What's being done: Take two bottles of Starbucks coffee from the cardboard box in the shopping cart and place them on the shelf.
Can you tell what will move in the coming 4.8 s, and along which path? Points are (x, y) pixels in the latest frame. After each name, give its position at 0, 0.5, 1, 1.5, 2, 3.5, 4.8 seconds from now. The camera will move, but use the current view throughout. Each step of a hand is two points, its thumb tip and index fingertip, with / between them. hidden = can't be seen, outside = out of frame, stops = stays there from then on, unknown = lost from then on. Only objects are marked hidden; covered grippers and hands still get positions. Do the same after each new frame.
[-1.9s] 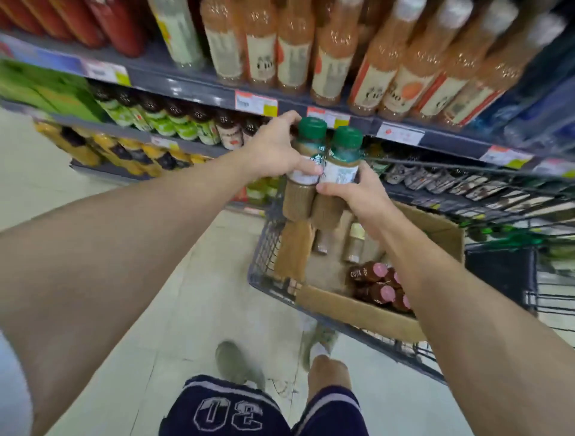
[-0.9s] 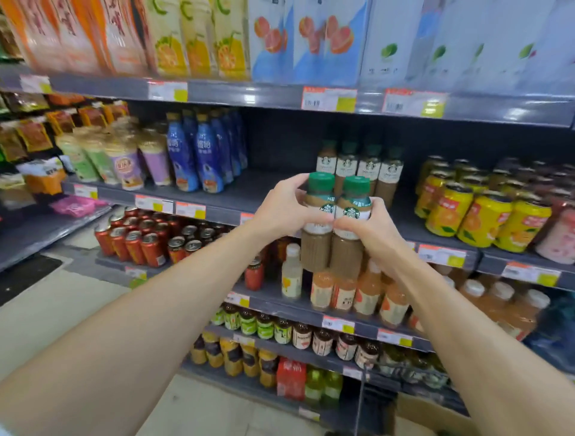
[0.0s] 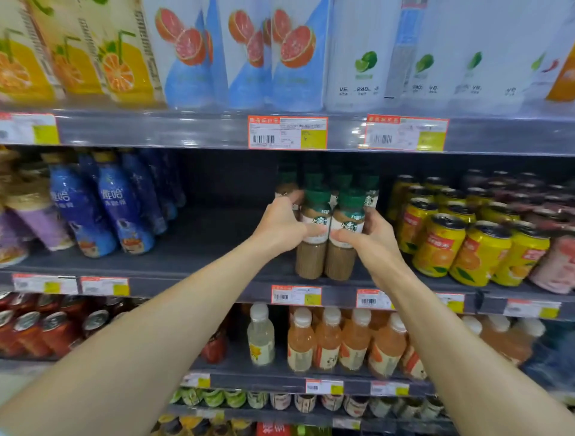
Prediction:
white-label Starbucks coffee bottle: (314, 234) (311, 229) (313, 233) (314, 233) (313, 231) (335, 218) (337, 218)
white-label Starbucks coffee bottle: (345, 236) (342, 233) (347, 232) (370, 223) (367, 216) stops
left hand: (325, 228)/(315, 196) (320, 230)/(312, 201) (330, 261)/(309, 238) (328, 262)/(306, 242) (327, 262)/(303, 243) (350, 244)/(328, 231) (290, 379)/(262, 351)
right hand: (332, 233)/(344, 208) (329, 235)/(340, 212) (331, 268)/(357, 248) (354, 253)/(374, 237) (350, 251)/(370, 237) (340, 267)/(379, 252) (322, 366)/(353, 318)

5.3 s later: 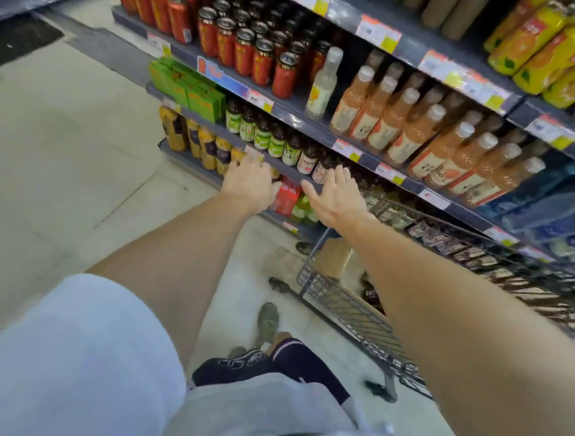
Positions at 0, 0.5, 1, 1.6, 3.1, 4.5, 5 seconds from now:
yellow-label Starbucks coffee bottle: (380, 266) (380, 266) (380, 266) (380, 266) (375, 264) outside outside
yellow-label Starbucks coffee bottle: (393, 275) (393, 275) (393, 275) (393, 275) (389, 270) outside outside
left hand: (280, 182)/(259, 170) (298, 243)/(285, 228) (378, 274)/(360, 263) (404, 277)/(397, 280) (384, 273)/(375, 266) outside outside
right hand: (304, 183)/(333, 171) (322, 251)/(344, 240) (416, 285)/(420, 296) (428, 291)/(431, 297) (382, 272)/(388, 272) outside outside

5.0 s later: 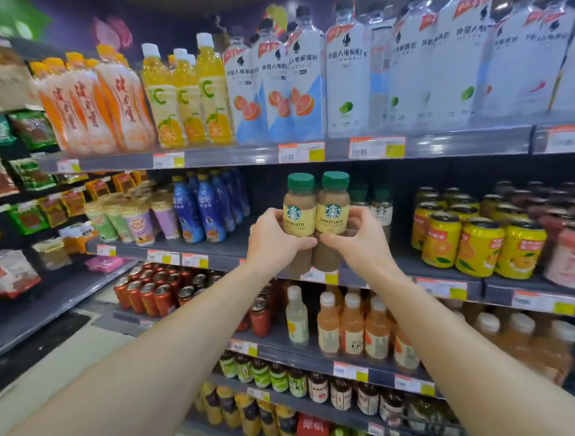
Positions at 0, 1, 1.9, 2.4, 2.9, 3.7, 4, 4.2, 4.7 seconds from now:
yellow-label Starbucks coffee bottle: (299, 221) (298, 220) (292, 220) (293, 218) (293, 215) (291, 213) (301, 214) (303, 212) (305, 209)
yellow-label Starbucks coffee bottle: (331, 220) (321, 222) (319, 223) (335, 220) stops
left hand: (317, 240)/(292, 218) (311, 231)/(301, 219) (306, 240)/(299, 226) (308, 241)/(302, 229) (310, 241)/(301, 227) (310, 238)/(303, 226) (319, 239)/(311, 226) stops
right hand: (321, 235)/(339, 208) (315, 231)/(332, 214) (308, 248)/(331, 233) (328, 242)/(348, 238) (330, 240)/(342, 239) (307, 248)/(344, 247) (306, 256)/(345, 251) (307, 256)/(346, 252) (303, 251)/(347, 254)

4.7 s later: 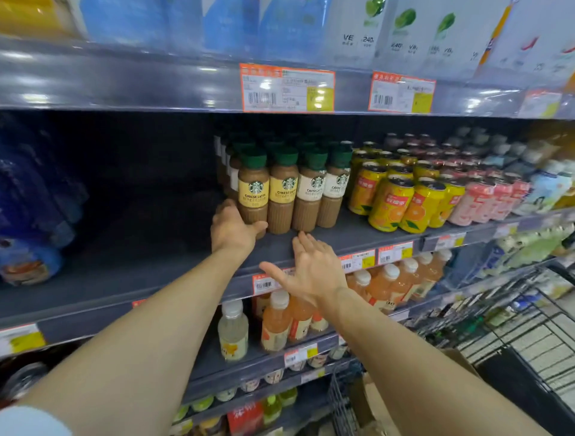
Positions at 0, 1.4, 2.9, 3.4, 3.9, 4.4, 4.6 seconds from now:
left hand: (265, 222)/(239, 207) (480, 426)/(447, 369) (451, 399)/(441, 401) (440, 400)/(421, 396) (438, 405)/(425, 397) (434, 397)/(422, 395) (435, 395)/(431, 395)
right hand: (265, 261)/(299, 240) outside/(514, 407) (488, 395)/(485, 391) (452, 385)/(450, 384) (440, 386)/(443, 385) (434, 396)/(438, 393) (437, 394)/(439, 391)

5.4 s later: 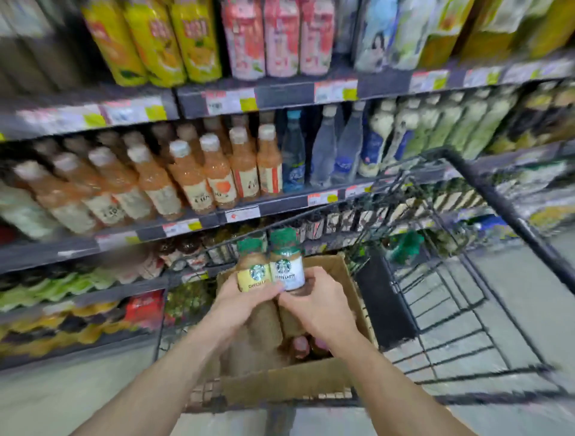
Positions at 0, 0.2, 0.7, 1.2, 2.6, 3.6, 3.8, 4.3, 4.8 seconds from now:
yellow-label Starbucks coffee bottle: (258, 289) (235, 298) outside hidden outside outside outside outside outside
white-label Starbucks coffee bottle: (288, 277) (280, 280) (23, 238) outside outside outside outside stops
left hand: (289, 290)/(274, 276) (277, 304)/(255, 281) outside outside outside outside outside outside outside
right hand: (276, 291)/(295, 277) (259, 306)/(286, 281) outside/(68, 220) outside outside outside outside outside outside/(35, 116)

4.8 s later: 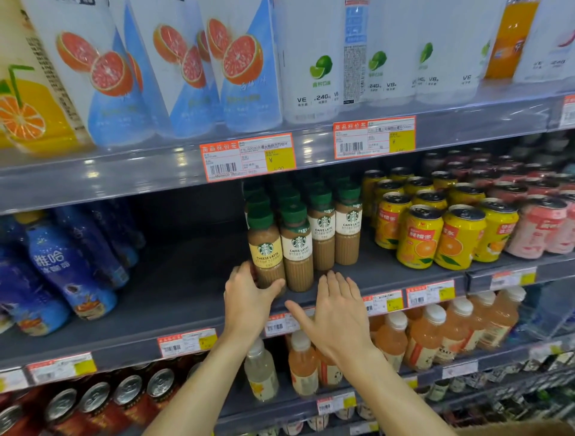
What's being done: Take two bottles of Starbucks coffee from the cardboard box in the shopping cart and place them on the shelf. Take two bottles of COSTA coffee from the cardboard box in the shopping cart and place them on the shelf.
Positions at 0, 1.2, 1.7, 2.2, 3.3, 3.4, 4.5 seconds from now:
left hand: (283, 278)/(265, 266) (290, 402)/(253, 354) outside outside outside outside outside
right hand: (293, 297)/(329, 296) (298, 417)/(335, 355) outside outside outside outside outside

